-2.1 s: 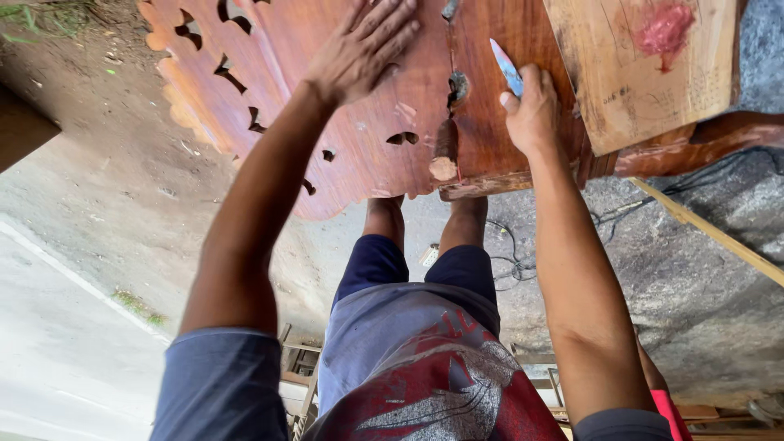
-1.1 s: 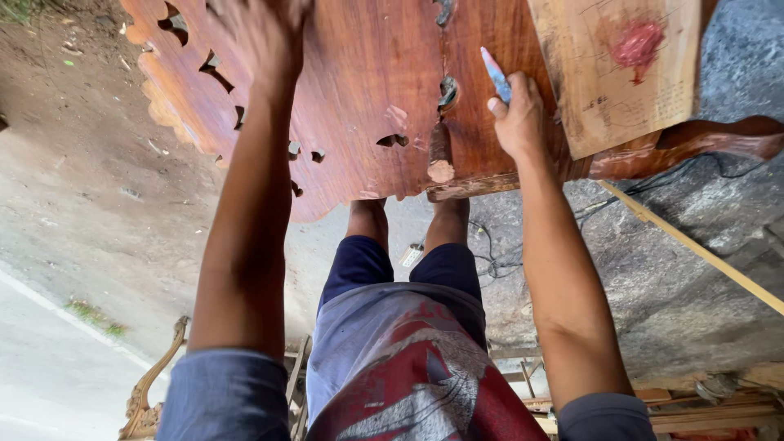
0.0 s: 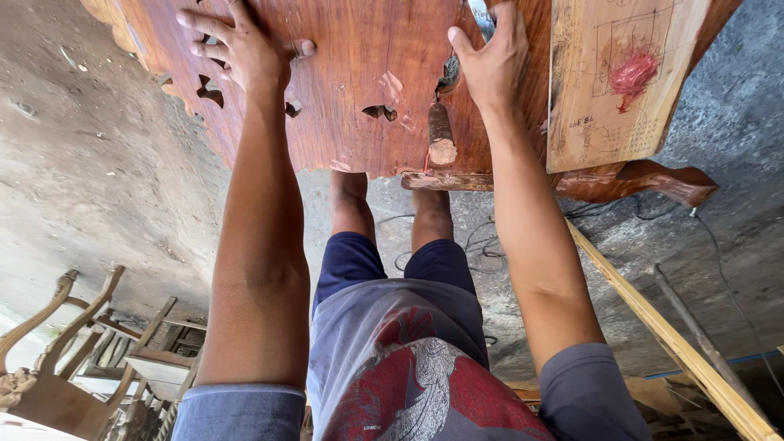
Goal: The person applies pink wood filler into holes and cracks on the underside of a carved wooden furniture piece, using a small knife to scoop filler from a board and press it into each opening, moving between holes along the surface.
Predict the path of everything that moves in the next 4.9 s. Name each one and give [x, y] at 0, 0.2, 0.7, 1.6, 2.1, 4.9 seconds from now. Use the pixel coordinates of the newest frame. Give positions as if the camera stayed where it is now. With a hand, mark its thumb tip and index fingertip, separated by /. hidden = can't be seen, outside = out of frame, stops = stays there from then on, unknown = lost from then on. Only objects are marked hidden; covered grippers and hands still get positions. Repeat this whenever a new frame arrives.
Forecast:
small knife with pointed steel blade: [484, 21] [495, 17] [510, 38] [607, 120] [491, 76] [479, 48]
left hand: [306, 54]/outside [310, 56]/outside [304, 52]/outside [286, 58]/outside [303, 61]/outside [306, 55]/[224, 20]
right hand: [455, 25]/[488, 3] [475, 14]/[493, 7] [489, 48]/[501, 48] [603, 142]/[614, 123] [490, 96]/[495, 86] [485, 77]/[485, 51]

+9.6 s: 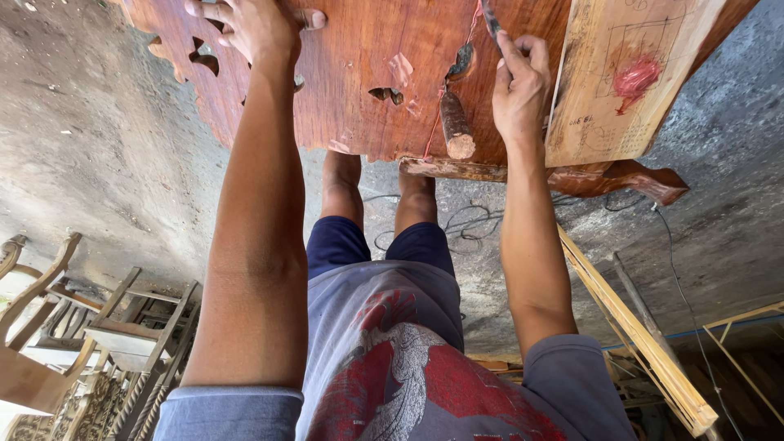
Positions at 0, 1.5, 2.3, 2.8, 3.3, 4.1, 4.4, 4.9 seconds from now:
small knife with pointed steel blade: [494, 26] [536, 76] [602, 112] [488, 77] [466, 55] [484, 61] [478, 50] [514, 75]
left hand: [306, 19]/outside [312, 28]/[257, 5] [294, 18]/outside [300, 20]/outside [302, 26]/outside [302, 29]/outside [301, 28]/outside [296, 22]/outside
right hand: [504, 61]/[502, 32] [536, 96]/[539, 82] [595, 131]/[610, 109] [492, 98]/[495, 80] [461, 78]/[468, 57] [489, 78]/[490, 55] [480, 74]/[483, 51] [512, 103]/[518, 84]

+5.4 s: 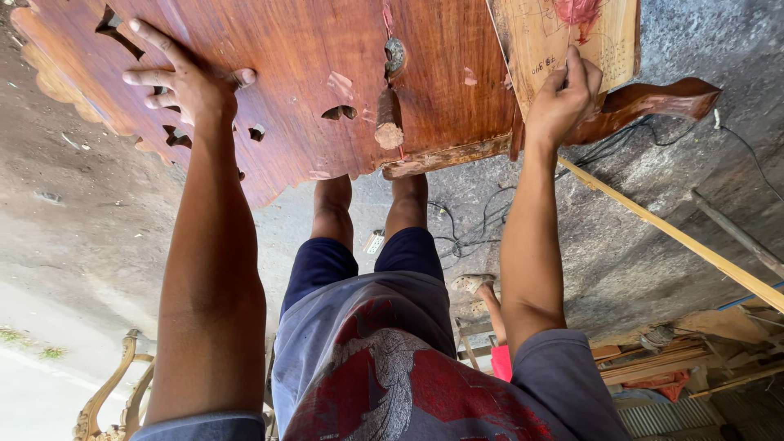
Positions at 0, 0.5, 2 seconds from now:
small knife with pointed steel blade: [570, 44] [532, 48] [420, 49]
left hand: [253, 87]/[131, 27] [250, 78]/[131, 23] [262, 86]/[162, 36]
right hand: [567, 67]/[578, 40] [545, 65]/[542, 42] [438, 75]/[429, 57]

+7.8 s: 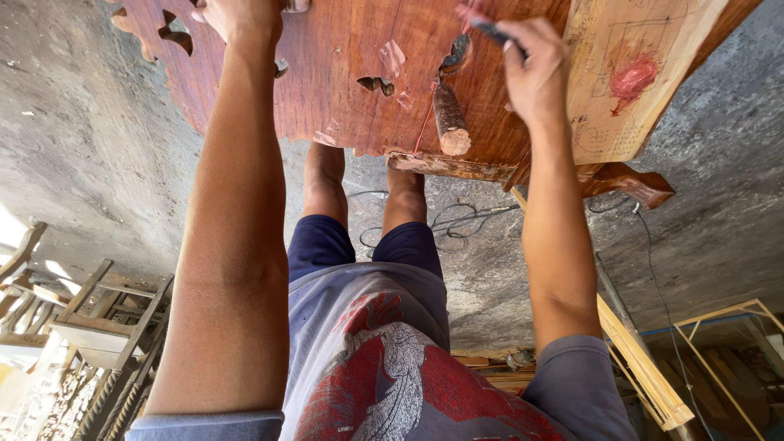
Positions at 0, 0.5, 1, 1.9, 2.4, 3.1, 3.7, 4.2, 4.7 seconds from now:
small knife with pointed steel blade: [492, 32] [489, 23] [483, 19] [497, 17] [515, 13] [496, 42] [520, 1] [513, 17] [499, 29]
right hand: [515, 43]/[508, 26] [493, 39]/[500, 15] [483, 27]/[488, 9] [502, 39]/[500, 21] [515, 38]/[515, 10] [511, 45]/[501, 28] [537, 26]/outside [531, 29]/[513, 17] [515, 47]/[510, 22]

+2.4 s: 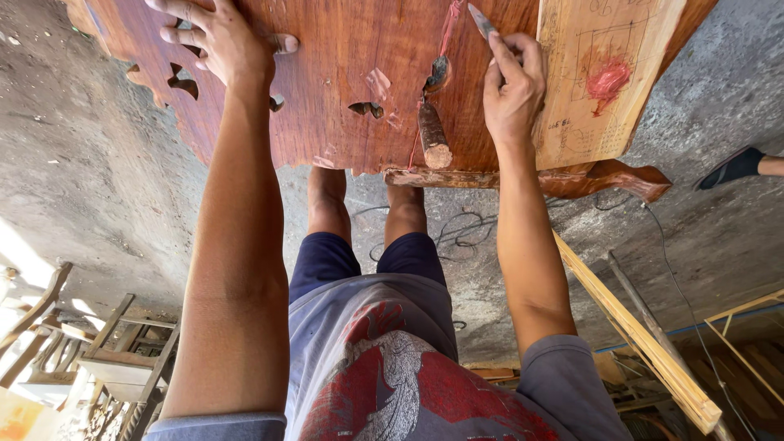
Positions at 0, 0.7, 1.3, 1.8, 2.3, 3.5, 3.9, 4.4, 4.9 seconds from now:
small knife with pointed steel blade: [489, 31] [475, 58] [491, 20] [488, 34] [475, 46] [501, 245] [479, 322] [491, 295] [533, 292]
left hand: [285, 54]/outside [280, 51]/outside [255, 24]/outside [286, 46]/[208, 5] [247, 41]/outside [293, 39]/outside [264, 227]/[228, 170] [152, 301]/[121, 278] [250, 272]/[215, 237]
right hand: [492, 53]/[488, 28] [489, 59]/[478, 45] [511, 40]/[494, 14] [506, 43]/[487, 34] [492, 61]/[484, 39] [499, 250]/[506, 238] [472, 319]/[477, 312] [483, 299]/[494, 287] [527, 293]/[539, 282]

